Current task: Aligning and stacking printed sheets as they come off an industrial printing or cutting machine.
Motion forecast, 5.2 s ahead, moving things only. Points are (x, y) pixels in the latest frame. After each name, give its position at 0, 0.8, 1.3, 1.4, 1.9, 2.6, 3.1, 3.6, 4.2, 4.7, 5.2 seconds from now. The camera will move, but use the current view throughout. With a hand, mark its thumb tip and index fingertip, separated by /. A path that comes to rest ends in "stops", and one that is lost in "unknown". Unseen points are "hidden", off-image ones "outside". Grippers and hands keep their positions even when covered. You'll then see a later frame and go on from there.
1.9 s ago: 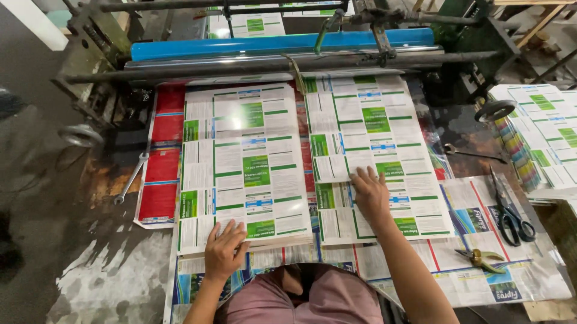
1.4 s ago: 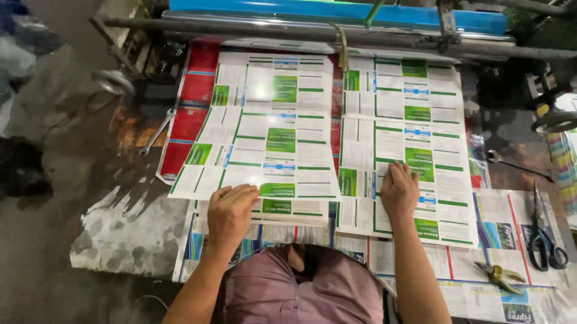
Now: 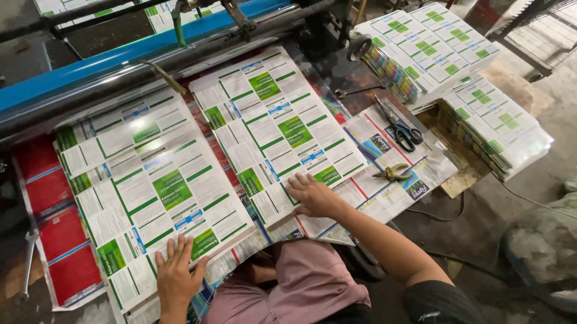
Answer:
green and white printed sheet: (275, 131) (273, 134) (271, 135) (272, 137) (260, 124) (231, 86) (226, 81) hidden hidden hidden hidden
green and white printed sheet: (158, 202) (158, 202) (158, 202) (158, 202) (158, 202) (144, 196) (141, 199) (138, 157) (117, 134) hidden hidden
left hand: (208, 260)/(190, 238) (201, 256)/(195, 245) (201, 258)/(194, 247) (202, 259)/(193, 248) (207, 260)/(191, 248) (181, 252)/(178, 253) (184, 274)/(187, 257) (169, 209)/(172, 200) (209, 264)/(193, 244) (208, 260)/(195, 244) (201, 268)/(193, 252)
right hand: (295, 214)/(284, 188) (298, 208)/(301, 202) (304, 190)/(295, 193) (305, 202)/(292, 203) (290, 183)/(276, 185) (265, 157)/(259, 149) (270, 165)/(266, 164) (308, 215)/(279, 177) (289, 220)/(277, 193) (292, 203)/(287, 197) (304, 193)/(294, 194)

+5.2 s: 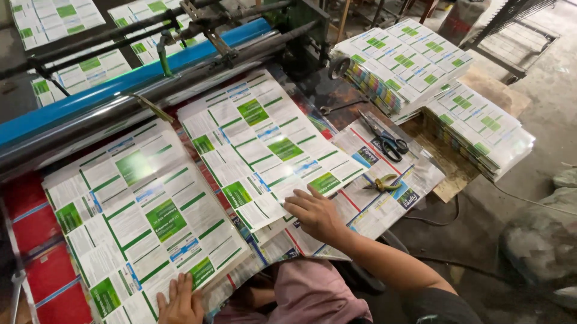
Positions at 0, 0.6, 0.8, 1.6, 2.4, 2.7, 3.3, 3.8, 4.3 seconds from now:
green and white printed sheet: (269, 148) (247, 134) (247, 126) (231, 104) hidden hidden hidden hidden hidden
green and white printed sheet: (149, 221) (149, 221) (149, 221) (145, 216) (122, 201) (105, 187) (89, 164) hidden hidden
green and white printed sheet: hidden hidden hidden (267, 159) (267, 159) (267, 159) (259, 153) (257, 156) (252, 151)
left hand: (199, 290)/(189, 274) (200, 291)/(189, 277) (201, 293)/(192, 278) (187, 294)/(183, 281) (166, 254)/(167, 244) (193, 264)/(179, 247) (205, 287)/(187, 267) (201, 287)/(186, 270) (200, 286)/(187, 270)
right hand: (296, 206)/(286, 208) (279, 192)/(267, 192) (272, 185)/(261, 183) (262, 171)/(257, 166) (258, 175)/(254, 172) (267, 204)/(260, 186) (290, 211)/(287, 212) (292, 216)/(293, 216) (302, 206)/(283, 207)

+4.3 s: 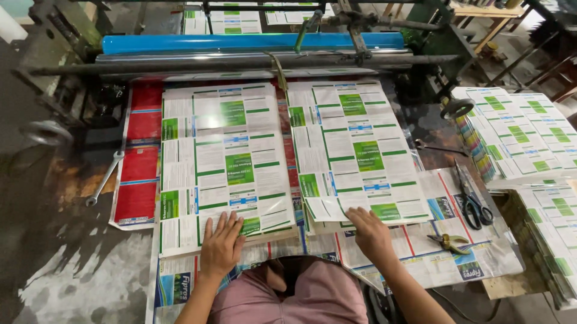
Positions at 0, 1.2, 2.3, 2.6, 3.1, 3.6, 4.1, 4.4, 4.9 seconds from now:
green and white printed sheet: (353, 148) (339, 102) hidden hidden hidden hidden hidden hidden hidden
green and white printed sheet: (225, 164) (225, 159) (222, 105) (222, 105) hidden hidden hidden hidden hidden
green and white printed sheet: hidden (356, 163) (356, 163) (354, 158) (356, 158) (347, 135) (339, 104) (335, 96) hidden
green and white printed sheet: hidden hidden (228, 180) (228, 180) (223, 170) (224, 167) (222, 170) (217, 163) (217, 146)
left hand: (246, 237)/(242, 218) (233, 234)/(242, 220) (250, 243)/(241, 217) (246, 243)/(241, 221) (243, 237)/(240, 234) (244, 238)/(240, 236) (235, 232)/(234, 228) (228, 235)/(235, 223) (231, 203)/(234, 193)
right hand: (363, 220)/(347, 212) (342, 174)/(341, 164) (338, 240)/(341, 214) (348, 233)/(343, 221) (364, 228)/(352, 222) (347, 200)/(339, 191) (347, 178)/(344, 168) (344, 177)/(342, 167) (342, 192)/(343, 181)

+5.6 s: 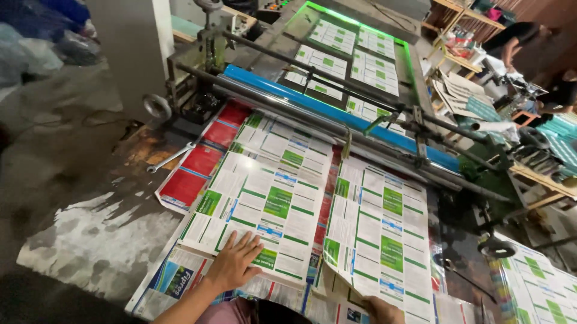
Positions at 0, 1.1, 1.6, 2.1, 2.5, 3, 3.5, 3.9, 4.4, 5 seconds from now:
green and white printed sheet: (379, 238) (379, 231) (387, 215) (394, 188) (400, 166) hidden hidden hidden hidden hidden
green and white printed sheet: (263, 205) (268, 186) (279, 188) (282, 189) (293, 186) (291, 168) (303, 137) (303, 137) hidden hidden
green and white printed sheet: hidden hidden hidden (418, 237) (418, 237) (418, 237) (418, 237) (392, 233) (385, 223) (396, 207)
green and white printed sheet: hidden hidden hidden hidden hidden (280, 194) (280, 194) (280, 194) (282, 183) (292, 189)
left hand: (263, 269)/(263, 242) (267, 258)/(264, 253) (264, 265)/(264, 262) (256, 263)/(259, 260) (259, 251)/(268, 246) (269, 220)/(276, 212) (262, 267)/(263, 244) (260, 260)/(262, 247) (263, 256)/(260, 256) (262, 264)/(262, 262)
right hand: (363, 302)/(363, 294) (371, 304)/(359, 290) (373, 277)/(360, 265) (368, 256)/(368, 247) (369, 258)/(370, 248) (369, 259)/(370, 251) outside/(362, 295) (394, 316)/(383, 301) (374, 304)/(362, 290) (370, 260)/(368, 246)

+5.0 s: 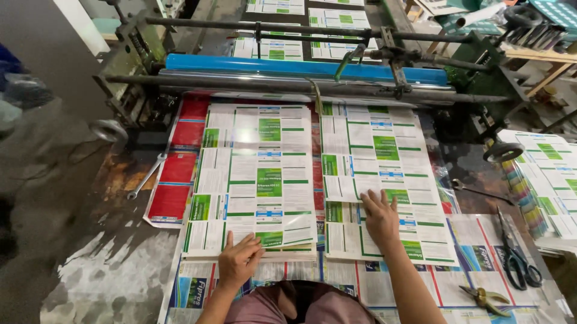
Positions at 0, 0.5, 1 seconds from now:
green and white printed sheet: (374, 148) (366, 128) hidden
green and white printed sheet: (256, 176) (248, 171) (249, 157)
left hand: (264, 251)/(263, 249) (248, 230)/(251, 229) (250, 214)/(255, 211)
right hand: (367, 207)/(362, 194) (362, 201)/(368, 189) (364, 235)/(363, 222)

